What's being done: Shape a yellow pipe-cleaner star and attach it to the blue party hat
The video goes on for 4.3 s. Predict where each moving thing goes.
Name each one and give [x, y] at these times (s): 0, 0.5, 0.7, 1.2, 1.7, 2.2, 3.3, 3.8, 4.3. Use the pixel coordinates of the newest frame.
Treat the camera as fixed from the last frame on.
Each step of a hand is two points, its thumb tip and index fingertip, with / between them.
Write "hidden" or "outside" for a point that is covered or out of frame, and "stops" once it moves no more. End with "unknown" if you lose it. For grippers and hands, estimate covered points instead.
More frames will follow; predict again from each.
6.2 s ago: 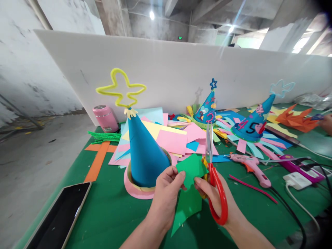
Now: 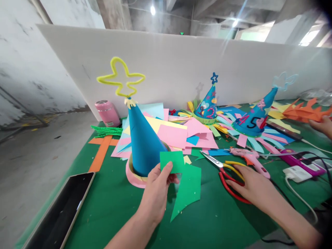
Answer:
small green paper square: [172, 162] [171, 181] [171, 182] [170, 177] [173, 179] [174, 179] [174, 178] [174, 175] [174, 179]
left hand: [174, 163]/[175, 170] [166, 176]/[173, 184] [163, 175]/[171, 178] [168, 177]/[177, 173] [170, 181]/[182, 185] [169, 180]/[181, 184] [174, 182]/[176, 194] unknown
right hand: [230, 177]/[231, 167] [186, 184]/[177, 184] [183, 186]/[176, 187] [178, 178]/[179, 180] [177, 174]/[183, 179] [180, 173]/[186, 178] [178, 174]/[185, 173] [178, 174]/[180, 177] [177, 175]/[181, 180]

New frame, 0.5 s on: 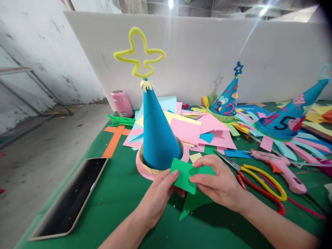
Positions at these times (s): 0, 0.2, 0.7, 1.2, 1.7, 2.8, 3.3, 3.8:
left hand: [179, 170]/[186, 179] [176, 168]/[184, 173] [180, 171]/[191, 169] [182, 176]/[195, 182] [181, 175]/[195, 181] [187, 178]/[188, 191] unknown
right hand: [200, 182]/[191, 181] [197, 184]/[189, 183] [192, 174]/[192, 177] [191, 170]/[196, 176] [194, 169]/[200, 175] [192, 169]/[200, 170] [193, 169]/[194, 174] [192, 171]/[195, 177]

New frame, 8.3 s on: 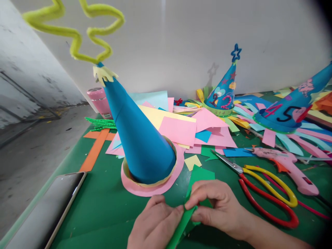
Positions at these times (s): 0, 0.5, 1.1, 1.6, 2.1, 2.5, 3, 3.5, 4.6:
small green paper square: [182, 225] [178, 224] [169, 207] [170, 204] [169, 204] [172, 197] [180, 197] [180, 194] [184, 202]
right hand: [191, 221]/[184, 211] [192, 216]/[188, 214] [196, 184]/[187, 194] [187, 190]/[197, 206] [185, 190]/[187, 205] [185, 190]/[182, 193] [185, 192]/[195, 207] [188, 189]/[198, 206] [189, 192]/[196, 207]

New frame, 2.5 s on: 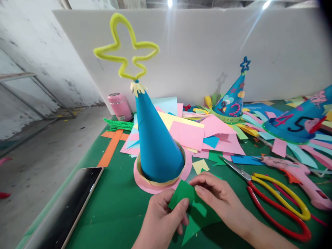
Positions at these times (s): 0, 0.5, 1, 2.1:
small green paper square: [182, 194] [190, 195] [191, 192] [194, 200]
left hand: [189, 198]/[187, 208] [195, 203]/[195, 226] [184, 191]/[196, 213] [197, 210]/[196, 227]
right hand: [195, 188]/[191, 192] [195, 190]/[204, 205] stops

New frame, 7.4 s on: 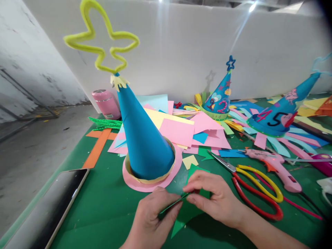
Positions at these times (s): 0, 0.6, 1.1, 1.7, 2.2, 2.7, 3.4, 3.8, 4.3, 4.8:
small green paper square: [174, 203] [171, 197] [175, 188] [174, 178] [170, 180] [174, 186] [182, 186] [176, 184] [168, 178] [174, 182]
left hand: [179, 204]/[184, 205] [182, 198]/[179, 220] [175, 193]/[172, 212] [172, 186]/[175, 204] [168, 186]/[165, 200] [176, 193]/[175, 202] [167, 184]/[164, 200] [178, 191]/[177, 203] [169, 185]/[169, 198] [175, 190]/[177, 199]
right hand: [189, 198]/[183, 194] [185, 196]/[191, 203] [191, 185]/[202, 197] [185, 187]/[197, 199] [180, 196]/[192, 205] [182, 190]/[189, 196] [185, 200]/[190, 207] [181, 198]/[194, 207] [190, 181]/[198, 192] [186, 189]/[184, 179]

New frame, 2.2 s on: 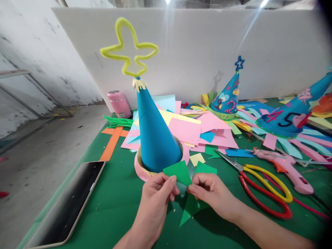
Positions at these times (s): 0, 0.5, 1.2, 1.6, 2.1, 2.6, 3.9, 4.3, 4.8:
small green paper square: [179, 172] [182, 178] [190, 178] [184, 176] [177, 171] [183, 175] [186, 175] [180, 172] [183, 175]
left hand: [177, 177]/[175, 190] [185, 184]/[183, 192] [177, 175]/[174, 190] [187, 182]/[186, 193] [178, 177]/[179, 188] [184, 181]/[186, 190] [178, 178]/[187, 191] [177, 177]/[181, 187] [178, 177]/[185, 188]
right hand: [189, 186]/[200, 196] [191, 181]/[197, 188] [193, 190]/[198, 196] [190, 189]/[202, 198] [198, 174]/[205, 185] [194, 182]/[192, 173] [187, 183]/[191, 197] [197, 174]/[203, 189] [190, 181]/[202, 189]

